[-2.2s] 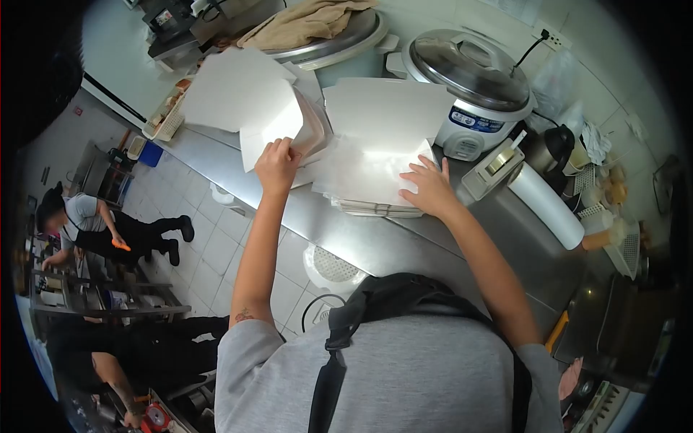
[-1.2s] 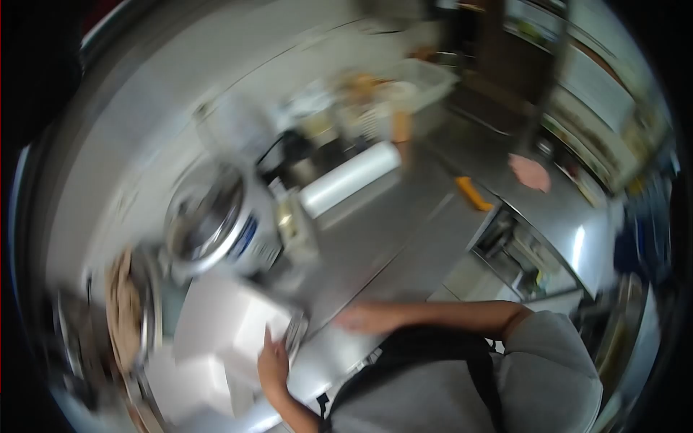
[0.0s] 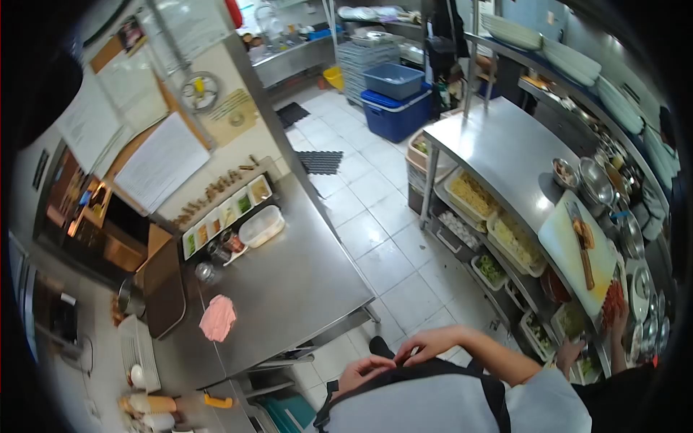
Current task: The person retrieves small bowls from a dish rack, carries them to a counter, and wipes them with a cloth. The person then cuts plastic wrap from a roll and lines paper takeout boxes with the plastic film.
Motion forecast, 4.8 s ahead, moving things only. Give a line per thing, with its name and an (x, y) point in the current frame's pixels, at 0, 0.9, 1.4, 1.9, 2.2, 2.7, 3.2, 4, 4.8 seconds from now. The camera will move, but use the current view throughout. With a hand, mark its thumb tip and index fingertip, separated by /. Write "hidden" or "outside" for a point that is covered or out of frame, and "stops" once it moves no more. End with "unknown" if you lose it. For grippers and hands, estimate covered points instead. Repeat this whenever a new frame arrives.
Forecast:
tall stack of small white bowls: hidden hidden hidden hidden hidden hidden hidden (372, 21) (388, 42)
left hand: (386, 369)/(392, 361) (342, 122)/(355, 123) unknown
right hand: (403, 366)/(391, 363) (426, 144)/(415, 147) unknown

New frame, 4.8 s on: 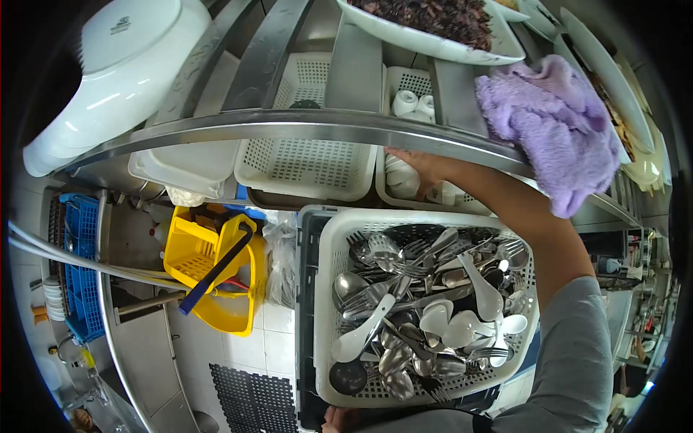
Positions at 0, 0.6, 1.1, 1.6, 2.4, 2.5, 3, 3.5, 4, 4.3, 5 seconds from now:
tall stack of small white bowls: (401, 173) (401, 177) hidden hidden (482, 184) (502, 185) (604, 285) (550, 380) (481, 398) (458, 379) (372, 349)
left hand: (350, 404)/(348, 400) (348, 394)/(347, 389) (347, 392)/(346, 388) (347, 392)/(346, 389) (355, 404)/(354, 401) (341, 405)/(339, 399) (345, 397)/(317, 355) (469, 432)/(432, 376) (456, 417)/(432, 324) (442, 412)/(403, 316) (356, 375)/(349, 302)
right hand: (419, 194)/(387, 147) (404, 199)/(380, 163) (404, 183)/(390, 157) (398, 171)/(392, 157) (494, 159)/(475, 165) (516, 160)/(497, 166) (598, 264)/(582, 255) (554, 363)/(529, 333) (514, 379)/(488, 311) (470, 362)/(459, 322) (453, 177)/(447, 174)

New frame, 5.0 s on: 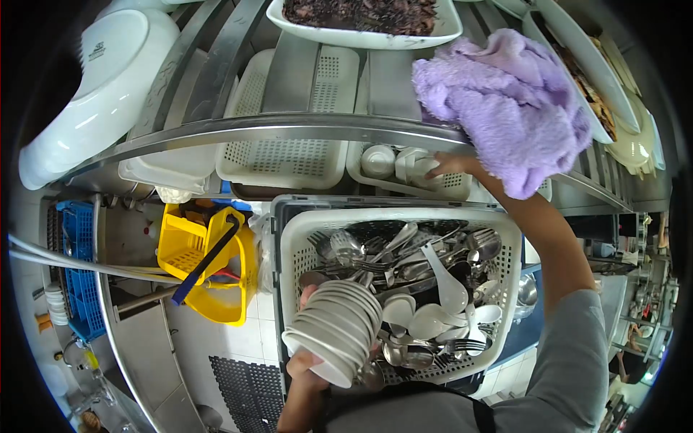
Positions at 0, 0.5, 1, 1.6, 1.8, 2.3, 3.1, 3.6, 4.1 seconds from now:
tall stack of small white bowls: (334, 330) (333, 341) (333, 342) (335, 331) (334, 326) (361, 330) (313, 342) (318, 335) (314, 348)
shorter stack of small white bowls: hidden hidden hidden (435, 166) (465, 170) (512, 304) (420, 318) (429, 329) (429, 329)
left hand: (314, 354)/(313, 286) (291, 308)/(337, 298) (289, 307)/(335, 294) (291, 315)/(320, 296) (315, 347)/(327, 279) (355, 356)/(359, 301) (314, 374)/(304, 312) (299, 355)/(288, 293) (275, 306)/(319, 291)
right hand: (426, 162)/(422, 160) (483, 172)/(480, 163) (478, 171)/(475, 153) (437, 171)/(436, 144) (467, 173)/(476, 142) (494, 343)/(550, 301) (429, 370)/(420, 352) (381, 163)/(378, 146) (376, 160)/(377, 144)

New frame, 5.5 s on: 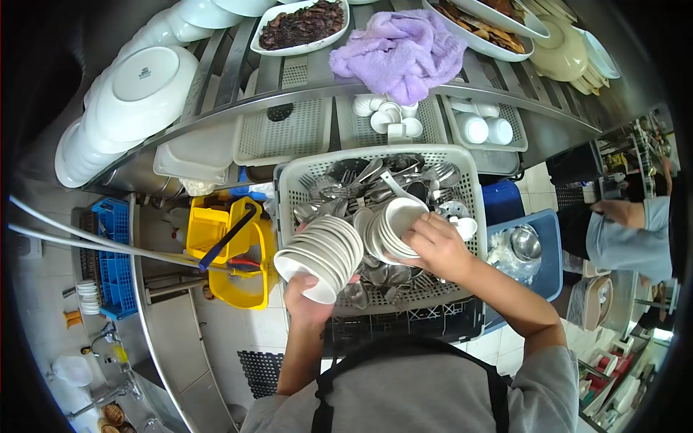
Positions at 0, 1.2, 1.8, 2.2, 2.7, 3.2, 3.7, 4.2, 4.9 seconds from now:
tall stack of small white bowls: (321, 258) (299, 294) (330, 342) (430, 361) (549, 398) (581, 372) (610, 376) (626, 361) (631, 371)
shorter stack of small white bowls: (392, 231) (402, 237) (485, 328) (487, 383) (537, 418) (561, 408) (591, 402) (620, 381) (624, 383)
left hand: (311, 280)/(309, 224) (294, 320)/(286, 272) (318, 372)/(328, 311) (429, 382)/(447, 343) (551, 406)/(553, 391) (587, 375)/(581, 372) (614, 377)/(610, 376) (629, 362)/(625, 360) (633, 371)/(630, 372)
right hand: (401, 262)/(407, 238) (413, 236)/(402, 221) (511, 330)/(477, 308) (501, 398)/(486, 378) (540, 430)/(541, 411) (562, 414)/(561, 403) (592, 406)/(591, 397) (620, 385)/(621, 377) (625, 384)/(623, 384)

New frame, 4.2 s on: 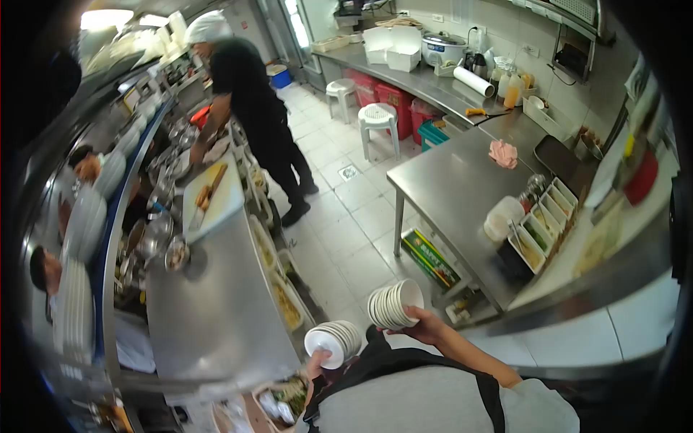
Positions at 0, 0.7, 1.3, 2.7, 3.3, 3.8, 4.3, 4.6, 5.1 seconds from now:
tall stack of small white bowls: (332, 343) (358, 128) (381, 94) (441, 75) (439, 67) stops
shorter stack of small white bowls: (395, 304) (391, 134) (398, 104) (450, 75) stops
tan cloth: (403, 22) (403, 22) (403, 22) (403, 22) (402, 22) (432, 34) (447, 72) (449, 81) (456, 78)
left hand: (326, 354)/(334, 331) (353, 133)/(361, 137) (377, 96)/(386, 101) (441, 74)/(444, 78) (403, 23)/(404, 21) (408, 31)/(415, 33) (416, 66)/(423, 68) (421, 67)/(427, 69) (437, 64)/(442, 58)
right hand: (405, 308)/(384, 305) (390, 133)/(392, 133) (398, 103)/(403, 110) (451, 77)/(454, 86) (456, 67)/(463, 69) (427, 26)/(431, 28) (439, 66)/(451, 66) (443, 77)/(449, 73) (462, 74)/(465, 76)

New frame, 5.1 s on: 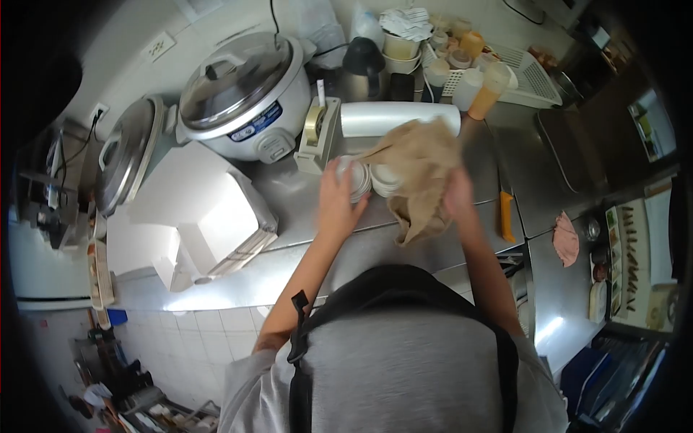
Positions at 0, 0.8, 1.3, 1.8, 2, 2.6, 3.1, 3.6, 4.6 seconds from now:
tan cloth: (417, 173) (414, 199) (404, 203) (405, 205) (418, 189) (414, 195) (405, 201) (407, 206) (400, 203)
small white bowl: hidden hidden hidden hidden hidden (397, 216) (343, 229) (336, 220) hidden
left hand: (365, 192)/(356, 163) (381, 185)/(396, 178) (367, 232)/(361, 230) (371, 218)/(365, 197) (381, 194)/(381, 183) (393, 183)/(402, 180) (355, 240)/(350, 233) (374, 220)/(372, 199) (358, 226)/(352, 224)
right hand: (447, 167)/(438, 155) (407, 171)/(406, 158) (383, 184)/(394, 156) (388, 183)/(392, 170) (436, 160)/(433, 150) (414, 200)/(416, 174) (381, 183)/(387, 155) (389, 182)/(396, 166) (391, 176)/(397, 158)

